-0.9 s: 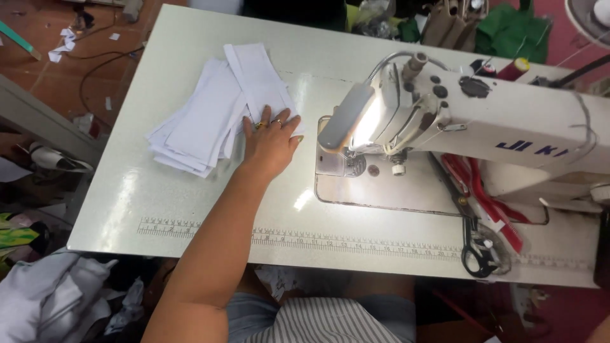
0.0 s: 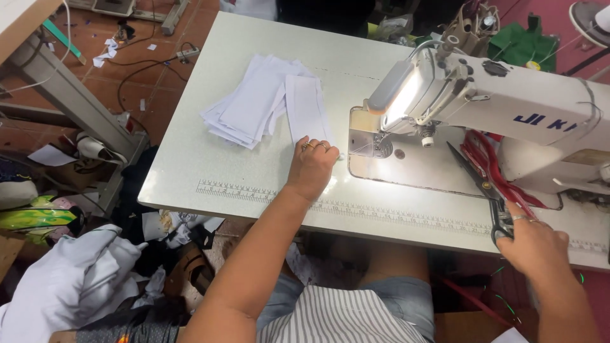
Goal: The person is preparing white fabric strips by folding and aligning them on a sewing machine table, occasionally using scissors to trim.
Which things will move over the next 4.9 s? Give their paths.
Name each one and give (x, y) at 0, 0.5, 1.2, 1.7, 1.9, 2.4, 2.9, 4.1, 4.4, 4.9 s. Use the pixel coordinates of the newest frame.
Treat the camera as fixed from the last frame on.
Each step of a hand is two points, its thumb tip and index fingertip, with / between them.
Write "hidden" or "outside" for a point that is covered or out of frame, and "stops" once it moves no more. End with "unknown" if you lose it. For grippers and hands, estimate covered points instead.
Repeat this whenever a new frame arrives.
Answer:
black tailor scissors: (490, 192) (424, 199) (476, 196) (482, 191) (482, 191) (482, 191) (482, 191) (482, 191) (482, 191) (486, 198)
white fabric strip: (307, 116) (308, 116) (298, 180) (277, 186) (276, 191) (273, 192) (274, 191) (272, 192) (279, 194) (278, 197)
left hand: (328, 154)/(328, 162) (324, 146)/(327, 158) (244, 154)/(250, 147) (267, 170)/(263, 159) (259, 172)/(256, 171) (249, 188)/(251, 169) (244, 167)/(246, 166) (233, 170)/(234, 172) (231, 173)/(236, 174) (234, 175)/(239, 178)
right hand: (506, 237)/(512, 203) (443, 248)/(450, 208) (484, 237)/(489, 215) (355, 204)/(351, 185) (296, 212)/(293, 181) (296, 215)/(292, 184) (297, 214)/(293, 184) (301, 212)/(297, 179) (464, 213)/(466, 194) (495, 233)/(501, 204)

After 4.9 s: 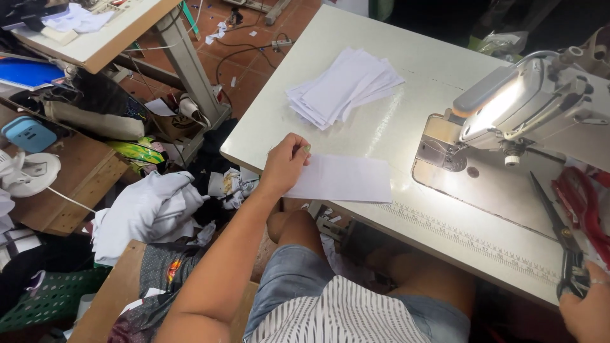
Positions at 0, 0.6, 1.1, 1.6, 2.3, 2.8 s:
black tailor scissors: (569, 240) (395, 201) (452, 221) (583, 211) (589, 189) (568, 198)
white fabric strip: (336, 178) (340, 176) (345, 177) (363, 149) (353, 86) hidden
stack of white fabric strips: (344, 88) (344, 88) (344, 88) (344, 88) (350, 92) (339, 118)
left hand: (304, 147)/(306, 152) (310, 148)/(313, 152) (323, 170)/(323, 158) (350, 144)/(351, 145) (358, 81)/(335, 54) (348, 112)/(333, 99)
right hand: (569, 291)/(587, 261) (410, 254)/(415, 214) (469, 279)/(475, 243) (556, 260)/(564, 245) (549, 258)/(553, 249) (547, 255)/(554, 246)

